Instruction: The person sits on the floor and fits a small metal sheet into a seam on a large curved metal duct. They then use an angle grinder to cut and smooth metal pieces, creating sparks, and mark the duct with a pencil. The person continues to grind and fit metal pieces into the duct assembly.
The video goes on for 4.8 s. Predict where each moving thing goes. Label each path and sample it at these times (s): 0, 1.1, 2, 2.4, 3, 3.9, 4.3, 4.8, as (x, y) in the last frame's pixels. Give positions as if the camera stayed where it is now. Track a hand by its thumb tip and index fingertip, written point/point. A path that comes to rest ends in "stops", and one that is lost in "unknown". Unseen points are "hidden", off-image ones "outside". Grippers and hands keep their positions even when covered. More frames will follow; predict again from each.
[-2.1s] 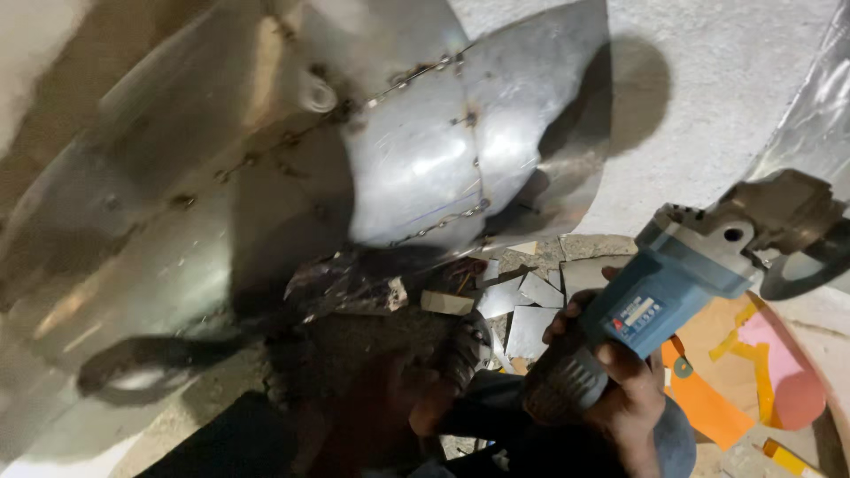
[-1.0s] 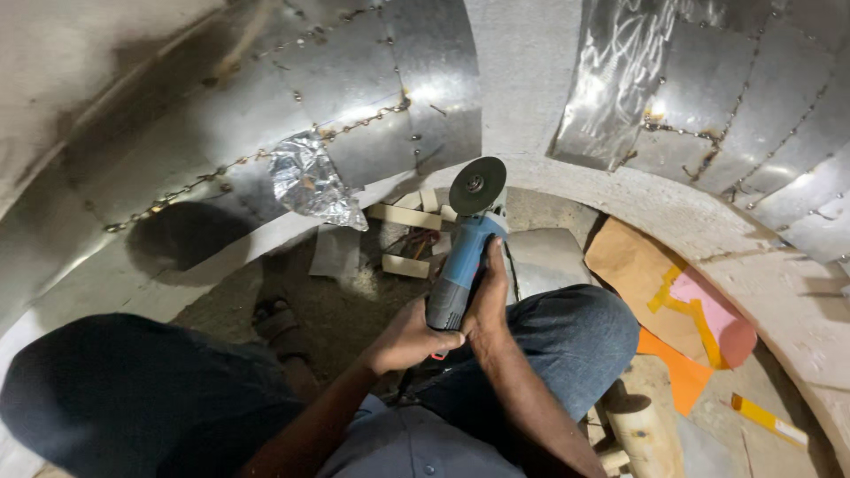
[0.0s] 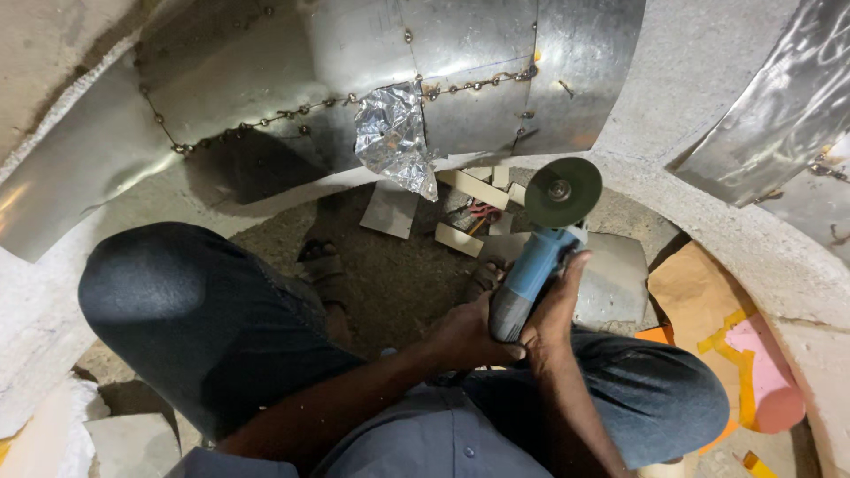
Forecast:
blue angle grinder: (538, 260) (495, 194) (500, 179) (499, 177) (499, 176) (502, 177) (498, 176) (501, 170)
left hand: (520, 358)/(508, 294) (516, 294)/(503, 269) (517, 278)/(505, 237) (517, 276)/(508, 236) (515, 274)/(506, 229) (516, 277)/(508, 242) (514, 280)/(508, 250) (516, 273)/(508, 242)
right hand: (583, 254)/(530, 249) (480, 199)/(496, 184) (484, 182)/(507, 164) (482, 179)/(503, 163) (481, 179)/(503, 162) (485, 184)/(503, 165) (480, 182)/(497, 166) (483, 179)/(497, 169)

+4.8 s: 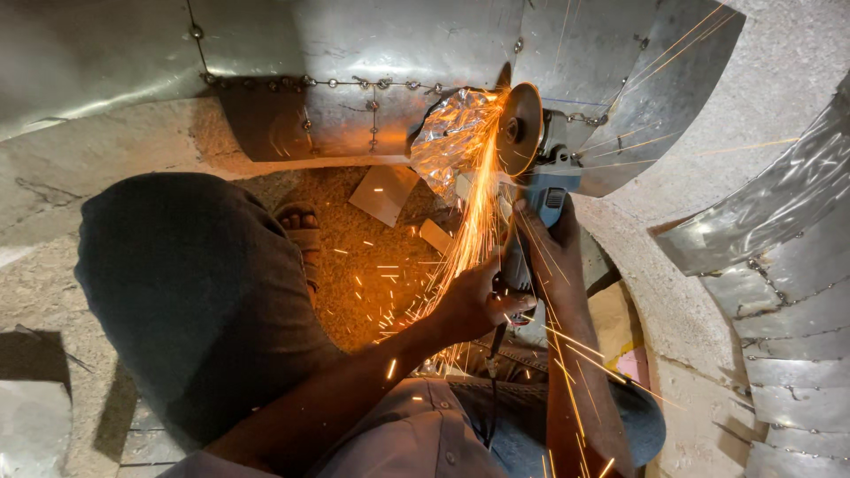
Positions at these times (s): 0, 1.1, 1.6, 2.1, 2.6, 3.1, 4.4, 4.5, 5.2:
blue angle grinder: (538, 200) (535, 201) (529, 201) (542, 259) (510, 241) (523, 213) (530, 204) stops
left hand: (529, 303)/(519, 268) (525, 303)/(519, 273) (514, 309)/(499, 264) (515, 349)/(503, 314) (509, 322)/(503, 306) (534, 303)/(524, 274) (528, 302)/(522, 266) (528, 301)/(520, 260) (525, 301)/(511, 281)
right hand: (522, 205)/(529, 196) (517, 206)/(529, 188) (513, 209)/(523, 190) (535, 261)/(544, 248) (506, 243)/(508, 230) (518, 212)/(523, 197) stops

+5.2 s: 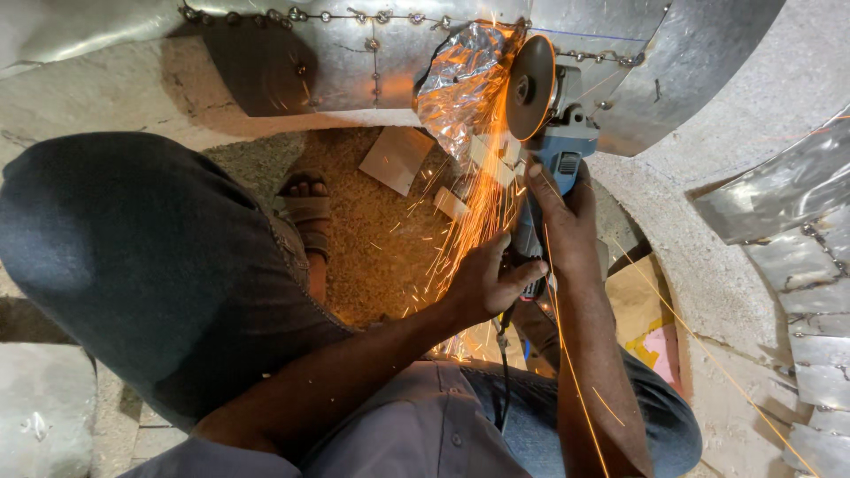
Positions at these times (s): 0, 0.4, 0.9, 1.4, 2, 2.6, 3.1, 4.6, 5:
blue angle grinder: (549, 165) (548, 163) (546, 166) (544, 167) (540, 171) (535, 176) stops
left hand: (545, 268)/(530, 248) (543, 268)/(531, 244) (538, 270)/(528, 233) (537, 270)/(526, 225) (537, 268)/(528, 230) (533, 271)/(529, 237) (529, 272)/(523, 234) stops
right hand: (536, 170)/(548, 155) (537, 172)/(547, 151) (534, 170)/(542, 157) (533, 171)/(543, 156) (530, 176)/(543, 160) (524, 183)/(540, 167) (525, 184)/(539, 169) stops

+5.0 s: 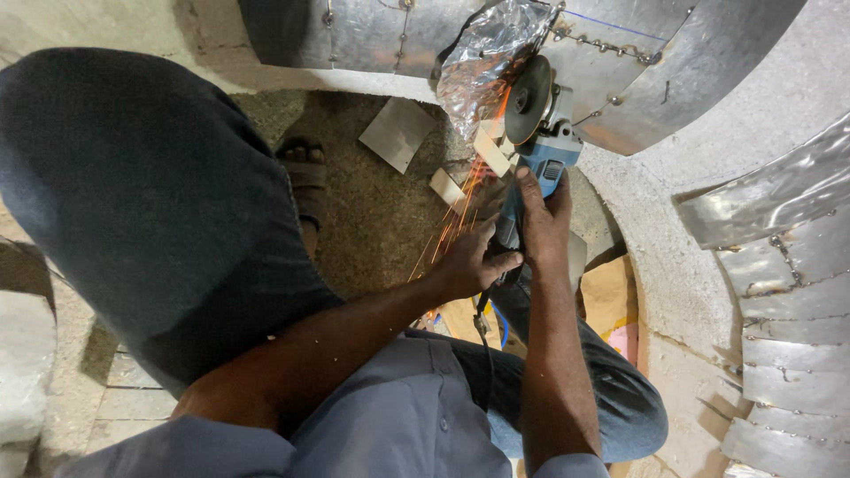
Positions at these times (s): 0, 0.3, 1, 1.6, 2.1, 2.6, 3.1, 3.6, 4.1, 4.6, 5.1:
blue angle grinder: (535, 169) (534, 171) (532, 172) (529, 174) (529, 174) (524, 179) (520, 179) (518, 179) (505, 208) (542, 241) (552, 240)
left hand: (520, 257)/(521, 214) (517, 260)/(520, 223) (517, 262)/(518, 223) (512, 262)/(514, 231) (512, 262)/(509, 227) (508, 264)/(508, 225) (507, 265)/(506, 233) (505, 264)/(502, 238) (493, 287)/(493, 250) (499, 312)/(480, 294) (510, 321)/(512, 262)
right hand: (525, 172)/(535, 158) (525, 174)/(534, 163) (521, 176)/(537, 163) (517, 180)/(535, 170) (517, 180)/(530, 168) (514, 184)/(529, 172) (511, 184)/(521, 173) (508, 182)/(531, 174) (502, 207)/(516, 203) (584, 257)/(539, 229) (584, 255)/(536, 231)

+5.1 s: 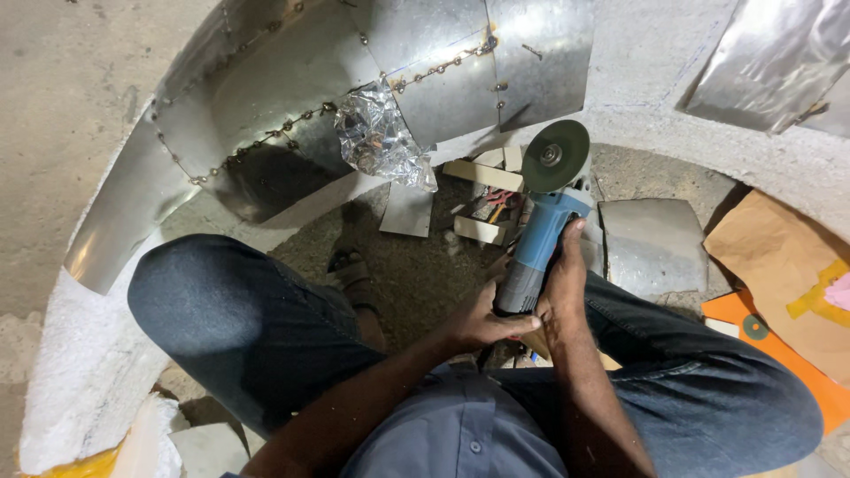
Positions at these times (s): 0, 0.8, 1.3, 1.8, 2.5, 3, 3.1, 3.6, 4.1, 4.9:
blue angle grinder: (545, 226) outside (625, 331) (620, 287) hidden hidden hidden hidden hidden hidden
crumpled aluminium foil piece: (381, 135) hidden hidden (379, 136) (380, 143) (373, 141) (378, 145) (356, 234) (350, 237) hidden
left hand: (532, 322)/(523, 265) (554, 289)/(591, 226) (322, 239)/(320, 199) (343, 176)/(326, 152) (347, 159)/(326, 145) (337, 157)/(332, 157) (343, 161)/(337, 164) (337, 245)/(337, 253) (360, 239)/(343, 220) (417, 231)/(413, 223)
right hand: (586, 222)/(539, 225) outside (613, 332)/(615, 324) (574, 290)/(574, 291) (568, 314)/(570, 315) (563, 304)/(564, 304) (563, 303)/(564, 303) (562, 302)/(564, 301) (548, 316)/(550, 315) (569, 319)/(571, 317)

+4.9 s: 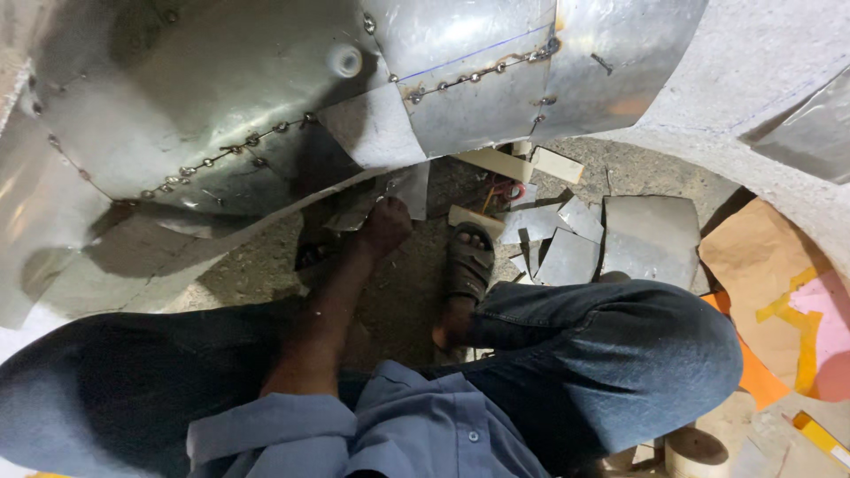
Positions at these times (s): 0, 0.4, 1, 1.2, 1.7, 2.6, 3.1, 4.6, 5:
small square metal sheet: (404, 191) (432, 230) (383, 225) (376, 199) (383, 159) (375, 135) (376, 132) (386, 146) (386, 138)
left hand: (406, 221)/(402, 210) (424, 216)/(422, 214) (352, 198)/(352, 187) (361, 169)/(361, 153) (345, 124)/(348, 118) (335, 151)/(301, 123) (340, 161)/(307, 145) (345, 149)/(312, 135) (365, 179)/(329, 181)
right hand: (557, 321)/(558, 317) (832, 347)/(847, 333) (419, 226)/(414, 215) (406, 195)/(405, 192) (403, 155)/(411, 163) (417, 155)/(415, 146) (418, 148)/(420, 143) (426, 150)/(422, 146) (419, 151)/(424, 144)

